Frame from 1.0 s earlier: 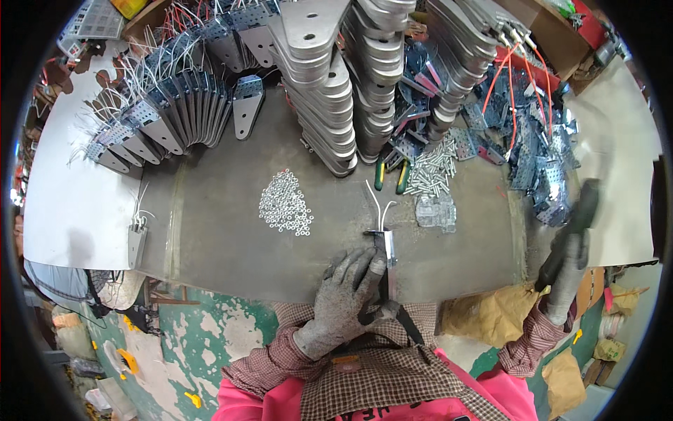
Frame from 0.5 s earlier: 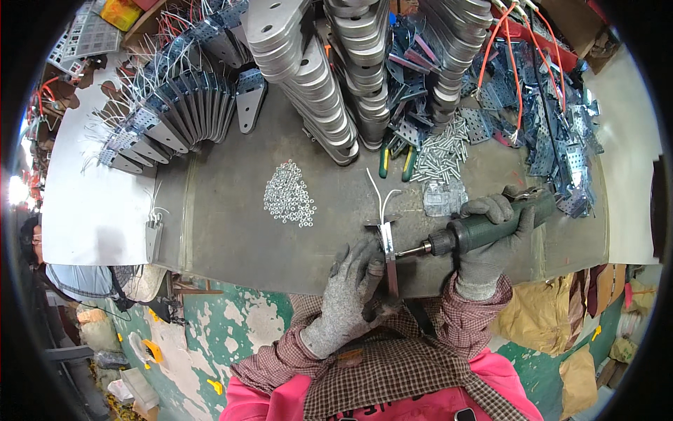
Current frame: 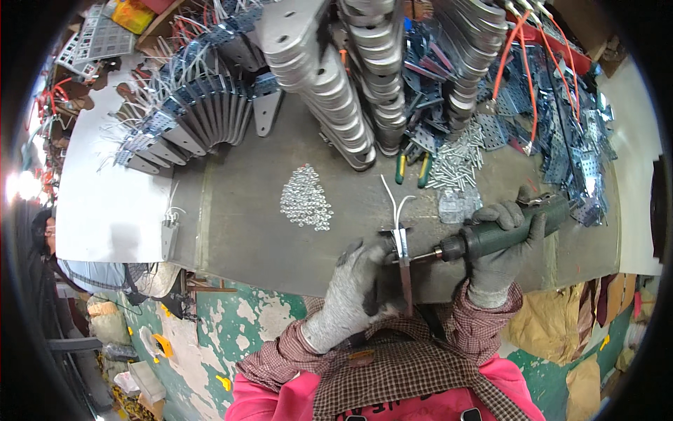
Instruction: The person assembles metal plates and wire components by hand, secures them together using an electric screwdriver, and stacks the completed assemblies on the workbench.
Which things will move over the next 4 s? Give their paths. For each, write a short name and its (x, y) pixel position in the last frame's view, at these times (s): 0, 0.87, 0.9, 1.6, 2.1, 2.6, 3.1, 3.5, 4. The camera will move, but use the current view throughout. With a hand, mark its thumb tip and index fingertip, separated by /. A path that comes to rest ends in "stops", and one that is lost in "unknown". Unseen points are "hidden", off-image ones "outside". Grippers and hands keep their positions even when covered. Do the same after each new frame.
dark green electric screwdriver: (501, 233) (502, 234) (502, 234) (500, 237) (498, 230) (504, 230) (493, 225) (489, 225) (486, 227)
metal plate assembly with white wires: (404, 263) (406, 266) (407, 266) (402, 269) (396, 267) (397, 258) (389, 252) stops
left hand: (392, 294)/(383, 244) (401, 279)/(388, 267) (401, 280)/(389, 268) (395, 284)/(394, 263) (388, 282)/(384, 255) (387, 294)/(387, 269) (329, 211)/(329, 197) (373, 276)/(364, 260) (385, 284)/(372, 268)
right hand: (540, 217)/(526, 188) (541, 212)/(529, 197) (540, 212)/(529, 200) (542, 215)/(526, 211) (529, 209)/(514, 191) (540, 217)/(526, 188) (530, 206)/(510, 177) (527, 205)/(506, 179) (527, 208)/(507, 191)

